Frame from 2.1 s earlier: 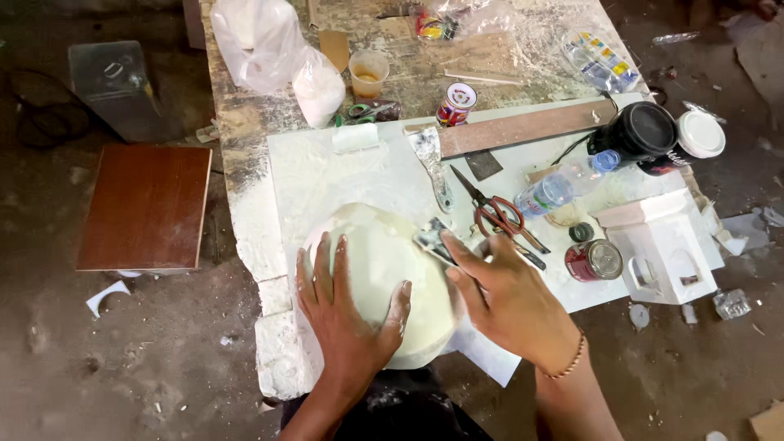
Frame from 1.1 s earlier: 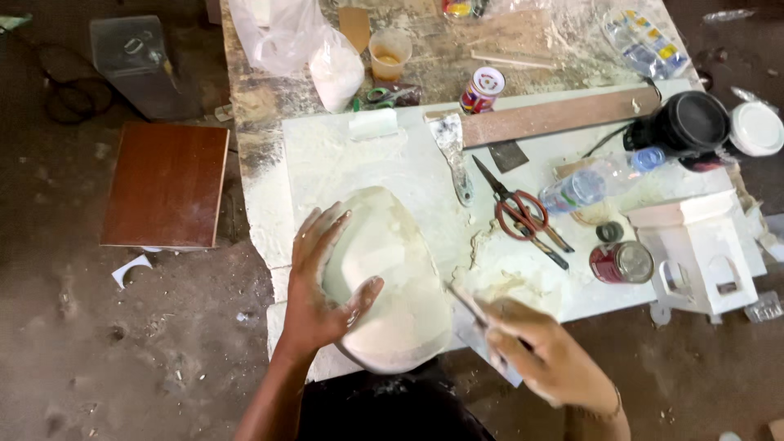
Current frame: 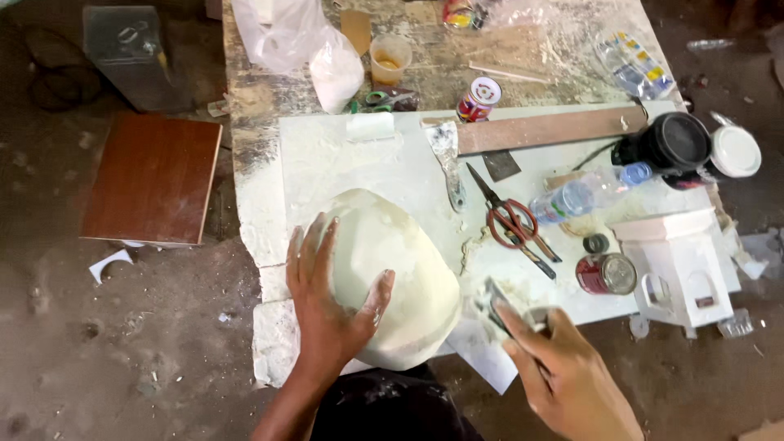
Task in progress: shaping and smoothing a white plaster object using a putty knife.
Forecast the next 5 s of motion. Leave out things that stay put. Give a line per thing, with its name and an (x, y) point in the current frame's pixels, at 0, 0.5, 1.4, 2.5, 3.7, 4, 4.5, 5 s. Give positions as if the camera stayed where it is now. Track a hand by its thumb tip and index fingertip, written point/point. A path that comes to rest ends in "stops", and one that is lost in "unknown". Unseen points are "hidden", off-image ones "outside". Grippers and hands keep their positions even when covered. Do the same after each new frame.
white faceted plaster dome: (390, 279) (389, 279) (394, 289) (398, 288) (384, 281) (388, 284) (385, 291) (366, 298)
dark-bladed putty knife: (508, 314) (487, 324) (470, 273) (463, 257) (479, 308) (447, 269) (454, 258) (498, 284)
left hand: (388, 276)/(333, 224) (390, 280)/(337, 226) (391, 294)/(348, 233) (406, 301)/(356, 241) (380, 276)/(325, 228) (382, 279)/(342, 236) (380, 287)/(338, 244) (364, 285)/(362, 227)
right hand: (513, 350)/(499, 301) (507, 361)/(481, 324) (468, 292)/(449, 250) (473, 295)/(459, 254) (490, 347)/(471, 303) (458, 308)/(439, 266) (467, 295)/(448, 254) (501, 312)/(491, 277)

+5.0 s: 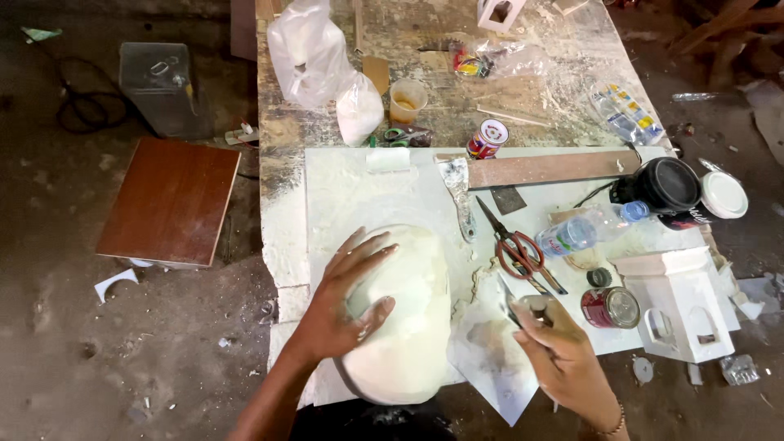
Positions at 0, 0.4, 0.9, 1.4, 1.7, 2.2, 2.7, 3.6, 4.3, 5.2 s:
white faceted plaster dome: (394, 314) (393, 323) (385, 312) (389, 301) (387, 295) (398, 296) (430, 297) (422, 300) stops
dark-bladed putty knife: (514, 309) (486, 263) (456, 314) (468, 331) (478, 339) (512, 357) (525, 349) (514, 382) (495, 284) (526, 338)
left hand: (393, 301)/(394, 248) (393, 306)/(408, 261) (388, 295)/(403, 250) (388, 276)/(390, 234) (381, 263)/(379, 225) (386, 265)/(374, 229) (432, 273)/(411, 234) (421, 278)/(399, 237) (417, 284)/(400, 241) (406, 275)/(388, 239)
right hand: (517, 336)/(508, 302) (514, 303)/(480, 265) (496, 342)/(448, 319) (468, 339)/(452, 302) (482, 352)/(466, 308) (510, 379)/(494, 335) (531, 389)/(517, 342) (545, 408)/(514, 376) (506, 323)/(490, 279) (527, 362)/(516, 314)

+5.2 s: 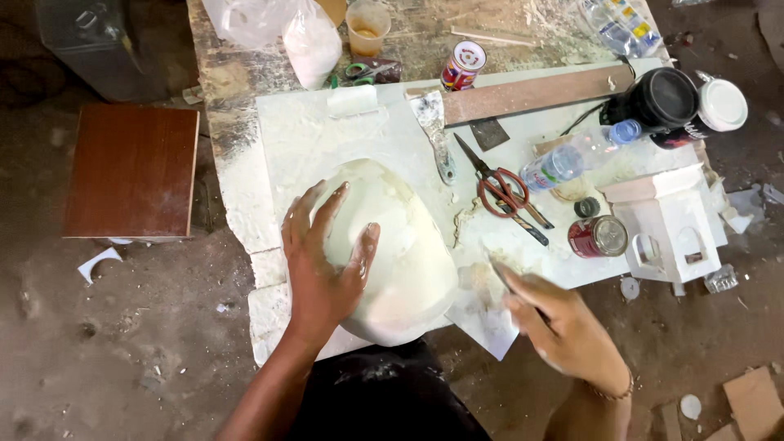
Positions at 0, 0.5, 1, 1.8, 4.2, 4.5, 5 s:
white faceted plaster dome: (388, 251) (386, 254) (384, 245) (396, 247) (393, 190) (428, 215) (385, 249)
dark-bladed putty knife: (507, 283) (502, 297) (504, 290) (484, 310) (502, 231) (502, 265) (527, 229)
left hand: (371, 229)/(347, 191) (370, 234)/(340, 195) (362, 224)/(333, 185) (370, 220)/(345, 186) (178, 148)/(273, 75) (303, 157)/(353, 141) (319, 179)/(368, 175)
right hand: (509, 308)/(496, 259) (507, 328)/(495, 279) (508, 328)/(504, 282) (488, 346)/(477, 304) (478, 246)/(455, 222) (527, 230)/(509, 187) (499, 256)/(477, 199)

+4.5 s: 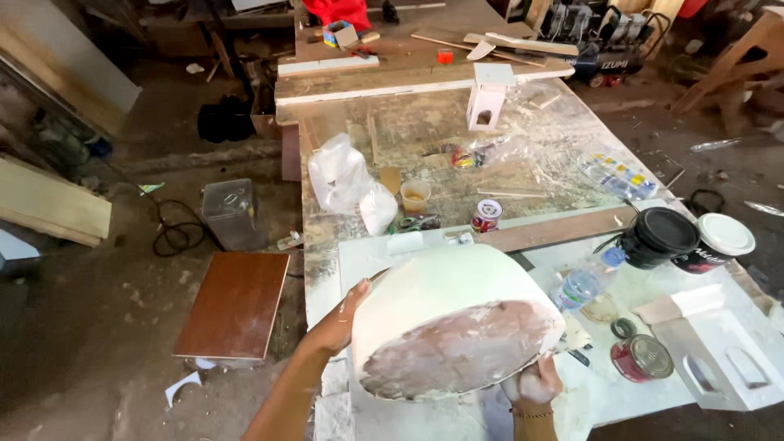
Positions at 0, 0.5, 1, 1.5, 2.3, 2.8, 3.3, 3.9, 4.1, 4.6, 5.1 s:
white faceted plaster dome: (456, 322) (425, 346) (417, 364) (403, 357) (405, 337) (431, 334) (422, 311) (402, 278) (401, 270) (405, 253) (434, 246)
dark-bladed putty knife: (529, 375) (539, 338) (526, 358) (512, 397) (517, 353) (494, 374) (501, 378) (498, 296) (519, 300) (514, 319) (531, 282)
left hand: (376, 276)/(402, 270) (383, 290)/(412, 292) (340, 298)/(390, 288) (344, 270)/(394, 273) (324, 247)/(381, 273) (406, 257)/(410, 239) (345, 250)/(374, 234) (302, 256)/(336, 237) (289, 261)/(325, 234) (284, 294)/(301, 243) (317, 314)/(294, 237)
right hand: (544, 341)/(526, 307) (517, 359)/(497, 315) (508, 387)/(494, 323) (491, 406)/(490, 362) (496, 355)/(490, 319) (478, 324)/(454, 325) (504, 315)/(481, 316) (490, 290)/(479, 307) (490, 298)/(487, 278) (464, 332)/(509, 259) (546, 249)/(504, 222)

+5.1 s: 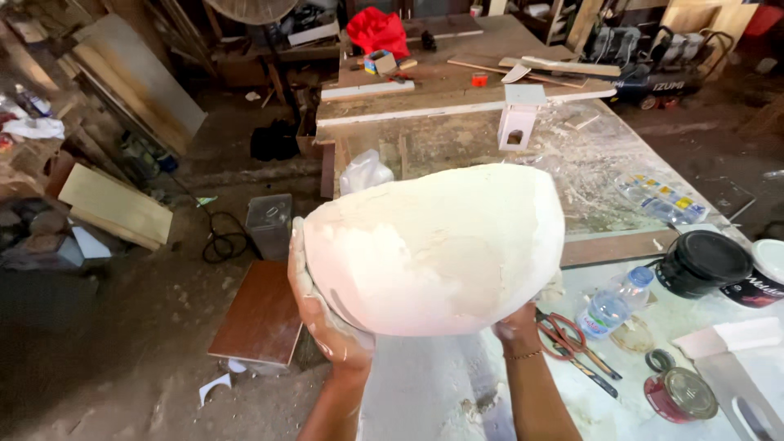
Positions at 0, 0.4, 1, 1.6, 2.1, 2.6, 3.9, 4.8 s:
white faceted plaster dome: (435, 252) (477, 251) (520, 251) (491, 227) (456, 244) (420, 315) (425, 345) (424, 345)
dark-bladed putty knife: (545, 299) hidden hidden (585, 303) (570, 331) (496, 365) (464, 408) (448, 398)
left hand: (305, 301)/(296, 233) (448, 333)/(378, 247) (501, 350)/(461, 259) (441, 255)/(406, 186) (368, 257)/(371, 230) (349, 323)/(357, 310) (441, 325)/(425, 293) (446, 330)/(429, 297)
right hand: (562, 265)/(517, 235) (535, 250)/(504, 227) (566, 252)/(532, 230) (576, 278)/(557, 294) (534, 302)/(548, 278) (470, 354)/(482, 339) (462, 413)/(469, 399) (443, 409)/(457, 395)

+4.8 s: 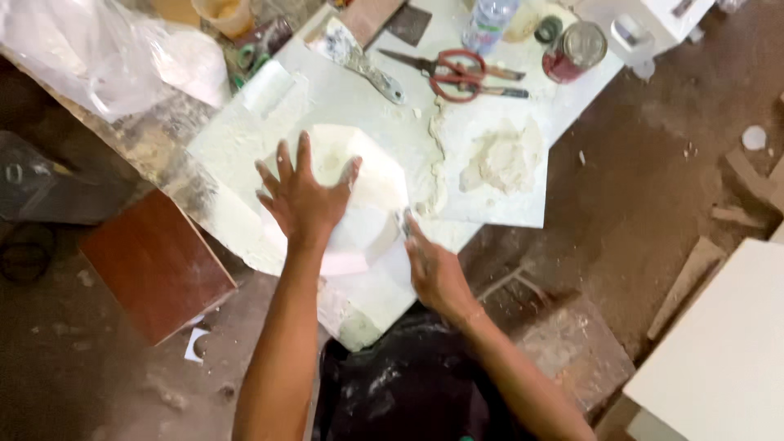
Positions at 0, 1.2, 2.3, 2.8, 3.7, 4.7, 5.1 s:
dark-bladed putty knife: (405, 229) (406, 217) (393, 196) (400, 207) (402, 206) (386, 204) (392, 209)
left hand: (357, 168)/(306, 143) (354, 165)/(303, 139) (352, 163)/(303, 139) (351, 164)/(302, 139) (351, 169)/(305, 143) (320, 160)/(271, 154) (317, 160)/(266, 156)
right hand: (411, 244)/(410, 217) (410, 227)/(408, 203) (391, 218)/(391, 189) (398, 225)/(400, 197) (403, 233)/(402, 205) (386, 223)/(377, 195) (397, 228)/(385, 201)

